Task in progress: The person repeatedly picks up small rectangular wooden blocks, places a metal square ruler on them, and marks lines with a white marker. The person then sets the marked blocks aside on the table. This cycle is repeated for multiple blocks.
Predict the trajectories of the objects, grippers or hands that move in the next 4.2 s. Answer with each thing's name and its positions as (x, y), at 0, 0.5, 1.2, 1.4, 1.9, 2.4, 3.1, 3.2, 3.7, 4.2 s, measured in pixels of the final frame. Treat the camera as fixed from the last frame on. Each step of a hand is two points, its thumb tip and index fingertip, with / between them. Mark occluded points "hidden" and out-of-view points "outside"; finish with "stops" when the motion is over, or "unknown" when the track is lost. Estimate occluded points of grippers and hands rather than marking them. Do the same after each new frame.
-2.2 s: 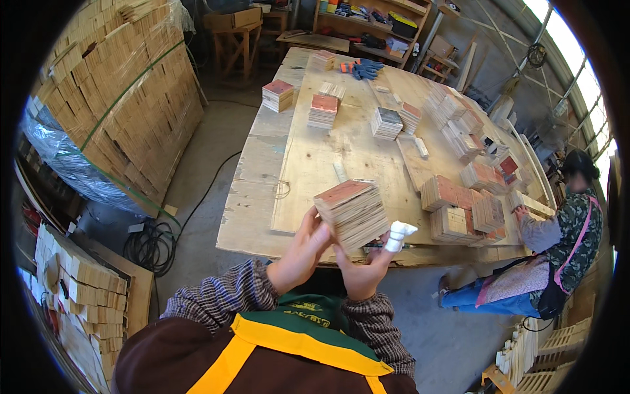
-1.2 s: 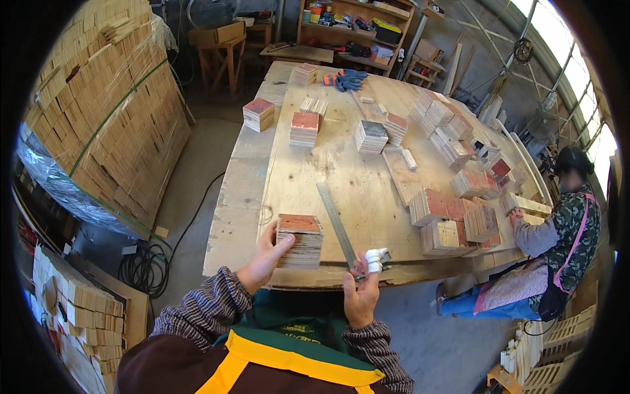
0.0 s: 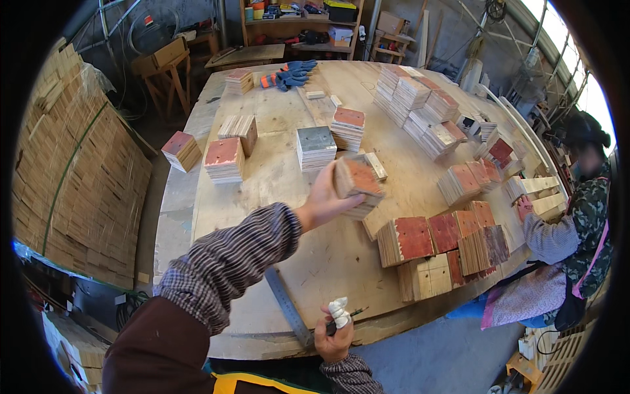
red-topped plywood block: (358, 186) (401, 167) stops
plywood block with one dark face and one red face: (316, 149) (316, 149) (315, 151) (295, 163) (220, 289) (253, 331) (283, 324) (291, 329) (211, 343) (225, 347)
green pencil: (349, 315) (350, 320) (354, 316) (351, 316) hidden hidden hidden hidden (283, 388) hidden
left hand: (361, 199)/(342, 159) (386, 184)/(381, 154) (319, 168)/(301, 128) (303, 187)/(276, 138) (190, 317)/(204, 232) (209, 329)/(221, 278) (216, 347)/(204, 301) (226, 374)/(205, 320) (192, 356)/(227, 319) (199, 364)/(227, 316)
right hand: (320, 320)/(332, 308) (322, 326)/(333, 312) (326, 321)/(332, 308) (330, 317)/(335, 308) (319, 322)/(339, 297) (293, 347)/(297, 310) (326, 362)/(301, 321) (311, 372)/(320, 325) (241, 382)/(278, 366) (253, 369)/(277, 326)

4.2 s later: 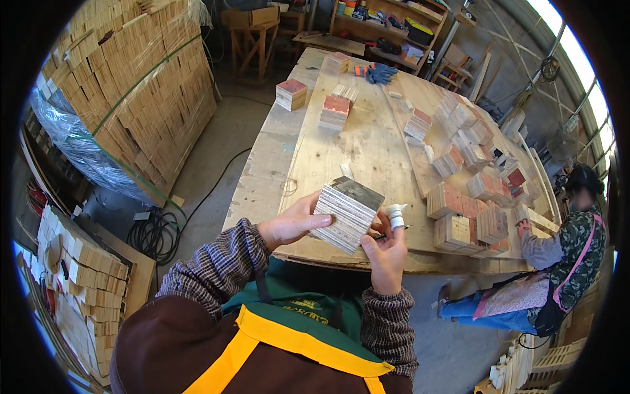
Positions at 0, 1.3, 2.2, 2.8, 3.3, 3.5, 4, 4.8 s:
plywood block with one dark face and one red face: (346, 214) (337, 214) (328, 207) (329, 206) (337, 206) (338, 208) (342, 202) (305, 175)
metal square ruler: (346, 171) (346, 171) (346, 171) (343, 190) (353, 158) (317, 156) (358, 163) (381, 177)
left hand: (331, 217)/(345, 197) (317, 215)/(328, 206) (311, 215)/(312, 184) (319, 225)/(323, 182) (324, 218)/(337, 186) (323, 220)/(330, 191) (327, 235)/(350, 209) (287, 157)/(294, 150)
right hand: (363, 235)/(382, 209) (349, 234)/(361, 225) (393, 258)/(402, 257) (393, 247)/(401, 253) (422, 234)/(421, 232) (388, 219)/(386, 215) (420, 245)/(418, 241) (413, 255)/(411, 252)

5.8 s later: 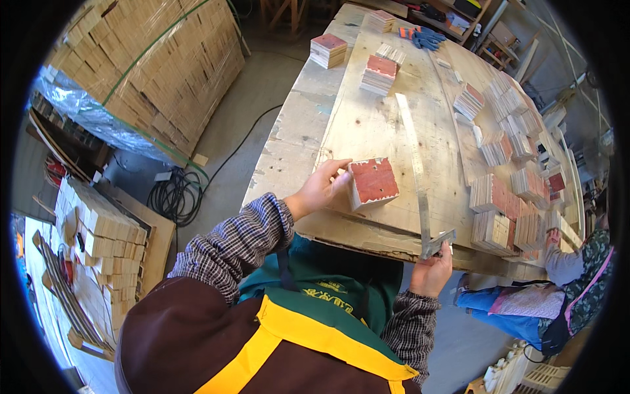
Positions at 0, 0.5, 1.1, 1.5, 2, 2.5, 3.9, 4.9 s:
plywood block with one dark face and one red face: (372, 184) (374, 184) (390, 175) (385, 172) (382, 173) (370, 167) (382, 201) (393, 202)
metal square ruler: (417, 172) (422, 175) (436, 182) (444, 185) (455, 186) (455, 189) (436, 187) (454, 204)
left hand: (352, 180)/(350, 159) (366, 213)/(345, 166) (390, 203)/(370, 158) (369, 169)/(366, 160) (360, 159)/(373, 159) (342, 143)/(378, 153) (372, 229)/(379, 218) (368, 222)/(399, 192)
right hand: (447, 242)/(444, 236) (452, 243)/(448, 239) (460, 249)/(456, 247) (460, 252)/(457, 250) (462, 258)/(459, 255) (461, 259)/(459, 254) (456, 259)/(453, 254) (449, 268)/(447, 263)

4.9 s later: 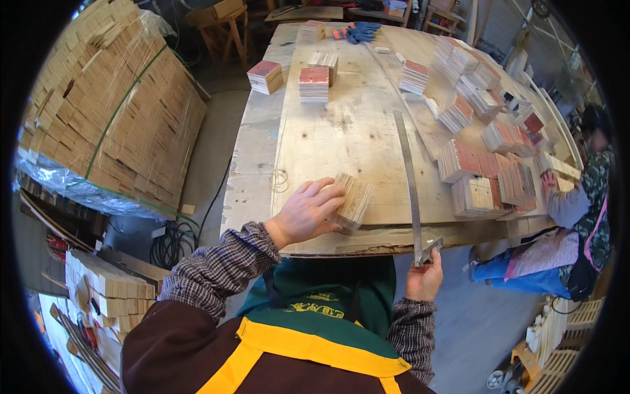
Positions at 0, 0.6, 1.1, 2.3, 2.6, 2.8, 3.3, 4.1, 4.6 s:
plywood block with one dark face and one red face: (349, 202) (340, 191) (334, 187) (334, 187) (334, 186) (333, 185) (334, 185) (334, 184) (330, 182)
metal square ruler: (411, 185) (366, 165) (307, 175) (304, 172) stops
green pencil: hidden hidden hidden hidden hidden hidden hidden (365, 199) (347, 182)
left hand: (333, 227)/(350, 192) (325, 212)/(342, 161) (313, 194)/(318, 172) (320, 200)/(320, 170) (319, 200)/(320, 169) (318, 198)/(319, 169) (322, 188)/(318, 173) stops
right hand: (436, 249)/(433, 245) (416, 223)/(414, 217) (369, 195)/(368, 191) (349, 206)/(353, 203) (349, 206)/(353, 202) (347, 208)/(354, 203) (385, 209)/(396, 199) (365, 191)/(361, 189) (345, 177)/(342, 175)

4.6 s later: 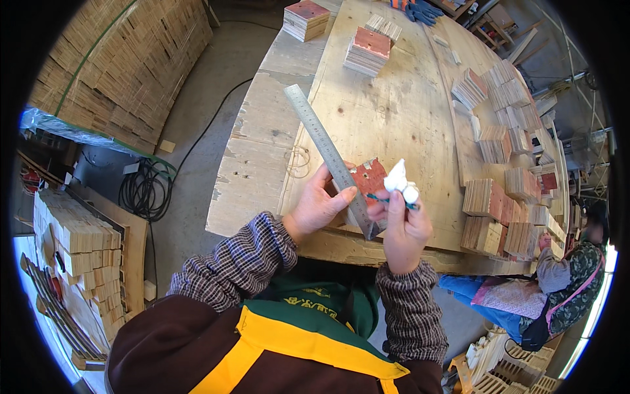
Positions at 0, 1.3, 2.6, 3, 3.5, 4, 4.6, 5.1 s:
green pencil: (393, 201) (407, 209) hidden (398, 218) (392, 188) (392, 192) (388, 182) (408, 198)
right hand: (393, 195)/(388, 188) (408, 204)/(402, 193) (401, 215)/(399, 201) (403, 213)/(397, 203) (387, 178)/(379, 174) (394, 181)/(384, 178) (390, 173)/(381, 171) (397, 190)/(391, 191)

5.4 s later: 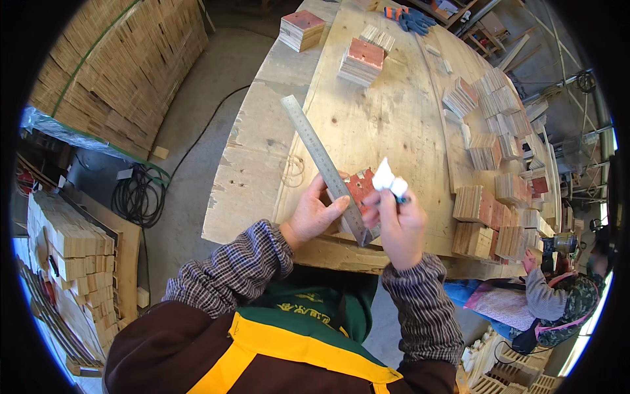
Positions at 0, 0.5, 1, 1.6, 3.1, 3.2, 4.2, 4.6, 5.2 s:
plywood block with one dark face and one red face: (358, 194) (360, 195) (358, 194) (345, 194) (342, 177) (341, 175) (338, 171) (338, 171) (347, 185)
metal square ruler: (328, 168) (327, 168) (327, 168) (326, 169) (315, 155) (314, 155) (311, 151) (309, 152) (319, 161)
green pencil: (397, 199) (398, 191) (395, 188) (386, 182) (404, 239) (404, 235) hidden hidden hidden
left hand: (348, 200)/(345, 177) (349, 200)/(346, 176) (349, 201)/(346, 176) (346, 198)/(345, 174) (324, 173)/(326, 154) (324, 173)/(326, 154) (317, 164)/(321, 147) (317, 165)/(322, 149) (329, 185)/(336, 160)
right hand: (384, 192)/(376, 193) (385, 185)/(376, 190) (382, 181)/(374, 184) (372, 172)/(363, 174) (371, 243)/(386, 235) (373, 239)/(387, 233) (522, 346)/(521, 347) (453, 303)/(460, 299) (369, 221)/(379, 211)

